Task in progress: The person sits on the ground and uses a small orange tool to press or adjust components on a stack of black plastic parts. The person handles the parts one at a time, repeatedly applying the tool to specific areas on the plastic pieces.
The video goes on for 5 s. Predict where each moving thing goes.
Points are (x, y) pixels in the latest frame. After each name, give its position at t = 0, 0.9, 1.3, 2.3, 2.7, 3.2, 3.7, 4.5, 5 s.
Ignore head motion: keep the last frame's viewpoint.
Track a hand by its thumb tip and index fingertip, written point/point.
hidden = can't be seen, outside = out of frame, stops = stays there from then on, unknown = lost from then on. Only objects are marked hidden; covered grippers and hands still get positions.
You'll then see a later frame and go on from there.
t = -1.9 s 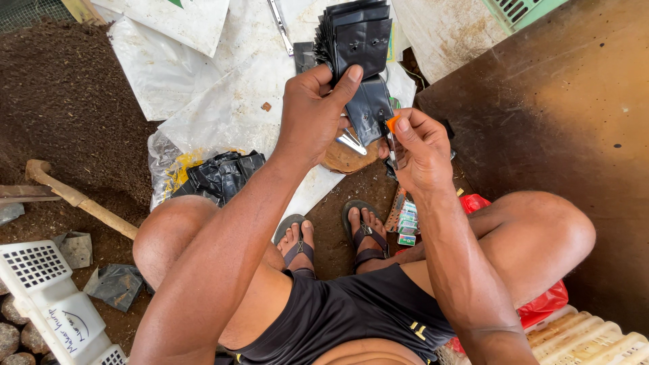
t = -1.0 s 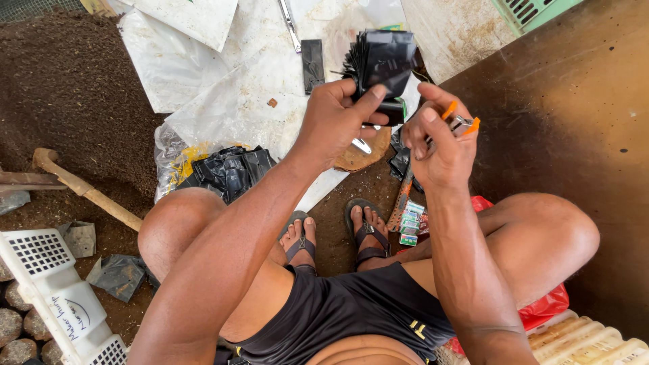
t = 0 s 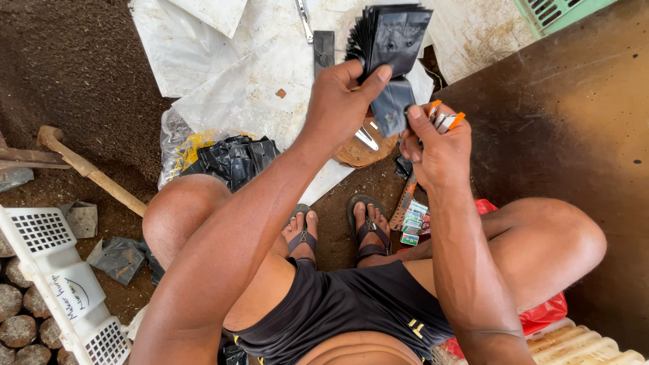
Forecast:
stack of black plastic bags: (388, 61) (388, 54) (389, 55) (386, 56) (390, 59) (388, 57) (400, 65) (395, 66) (403, 73)
small orange and metal stapler: (443, 121) (398, 133) (396, 132) (412, 129) (411, 128) (441, 125) (474, 118) (451, 119) (465, 116)
left hand: (386, 71)/(388, 86) (387, 64)/(386, 82) (387, 66)/(387, 84) (386, 67)/(381, 87) (388, 70)/(385, 90) (385, 71)/(385, 87) (394, 90)/(397, 98) (389, 82)/(392, 93) (398, 100)/(397, 101)
right hand: (414, 110)/(413, 119) (409, 121)/(392, 113) (407, 119)/(394, 116) (425, 113)/(409, 108) (420, 110)/(411, 111) (421, 113)/(417, 113) (443, 109)/(440, 96) (417, 110)/(420, 110) (423, 102)/(433, 100)

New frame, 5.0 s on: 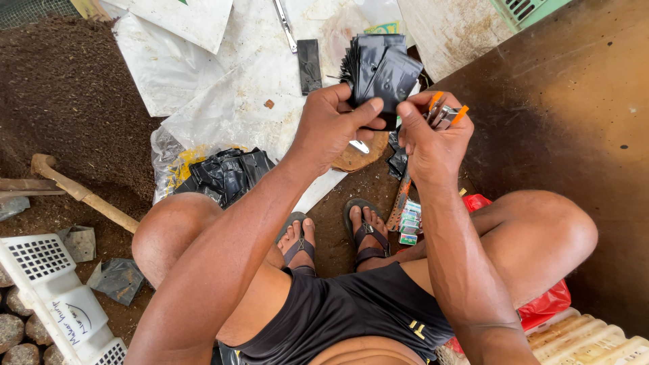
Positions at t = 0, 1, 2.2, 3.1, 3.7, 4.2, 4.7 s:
stack of black plastic bags: (381, 77) (362, 62) (365, 58) (362, 60) (366, 61) (363, 62) (371, 70)
small orange and metal stapler: (444, 115) (430, 121) (380, 141) (399, 132) (396, 131) (433, 123) (430, 122)
left hand: (378, 103)/(378, 104) (357, 69)/(362, 88) (360, 67)/(360, 90) (358, 68)/(356, 93) (362, 72)/(363, 93) (361, 77)/(367, 85) (362, 79)/(370, 98)
right hand: (403, 104)/(412, 101) (404, 116)/(400, 118) (385, 129)/(374, 127) (407, 121)/(392, 121) (401, 116)/(394, 116) (404, 120)/(405, 119) (391, 119)/(402, 118)

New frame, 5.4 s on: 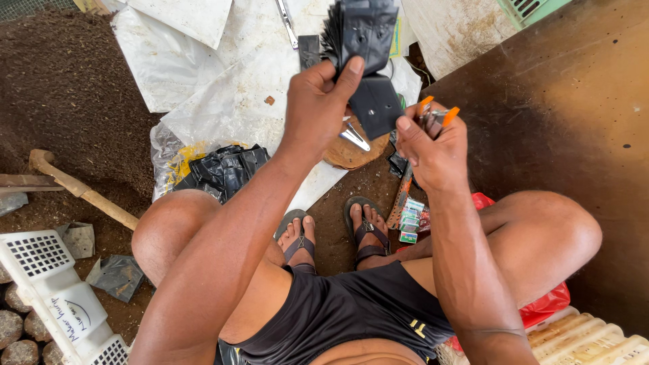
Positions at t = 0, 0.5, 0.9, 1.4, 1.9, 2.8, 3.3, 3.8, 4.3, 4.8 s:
stack of black plastic bags: (365, 57) (348, 47) (359, 51) (361, 54) (363, 56) (360, 60) (364, 63) (374, 64) (358, 48) (351, 46)
small orange and metal stapler: (434, 119) (380, 142) (376, 141) (377, 139) (376, 142) (392, 132) (425, 125) (426, 121) (408, 127) (374, 141)
left hand: (359, 62)/(362, 85) (340, 49)/(349, 69) (356, 58)/(349, 91) (356, 61)/(356, 86) (356, 64)/(359, 85) (357, 63)/(358, 86) (358, 74)/(362, 88) (364, 77)/(371, 98) (348, 52)/(359, 70) (346, 51)/(348, 80)
right hand: (404, 116)/(402, 122) (392, 129)/(372, 120) (385, 128)/(371, 123) (382, 128)/(372, 120) (381, 131)/(373, 122) (399, 118)/(391, 116) (395, 122)/(398, 123) (392, 117)/(402, 112) (408, 125)/(390, 123) (387, 125)/(368, 120)

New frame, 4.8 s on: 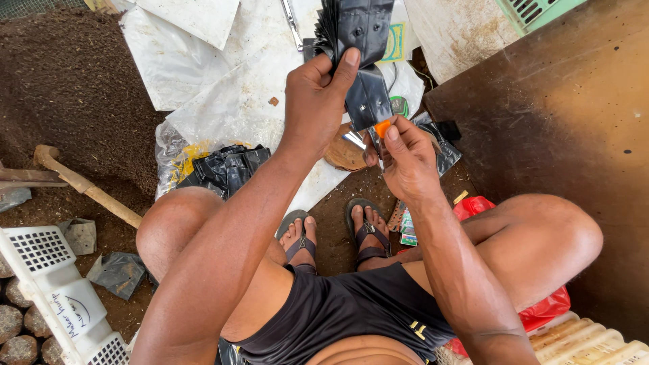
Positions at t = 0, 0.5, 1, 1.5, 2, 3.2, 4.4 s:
stack of black plastic bags: (359, 49) (369, 58) (370, 60) (372, 63) (367, 61) (372, 63) (362, 65)
small orange and metal stapler: (379, 143) (378, 142) (379, 142) (377, 141) (396, 135) (394, 134) (422, 119)
left hand: (354, 53)/(355, 83) (364, 64)/(358, 96) (366, 64)/(360, 96) (368, 68)/(352, 103) (362, 64)/(359, 94) (366, 69)/(367, 93) (338, 100)/(375, 56)
right hand: (393, 127)/(374, 122) (392, 126)/(375, 125) (393, 127)/(376, 129) (387, 127)/(375, 126) (411, 119)/(394, 126) (407, 118)/(394, 121) (446, 102)/(417, 99)

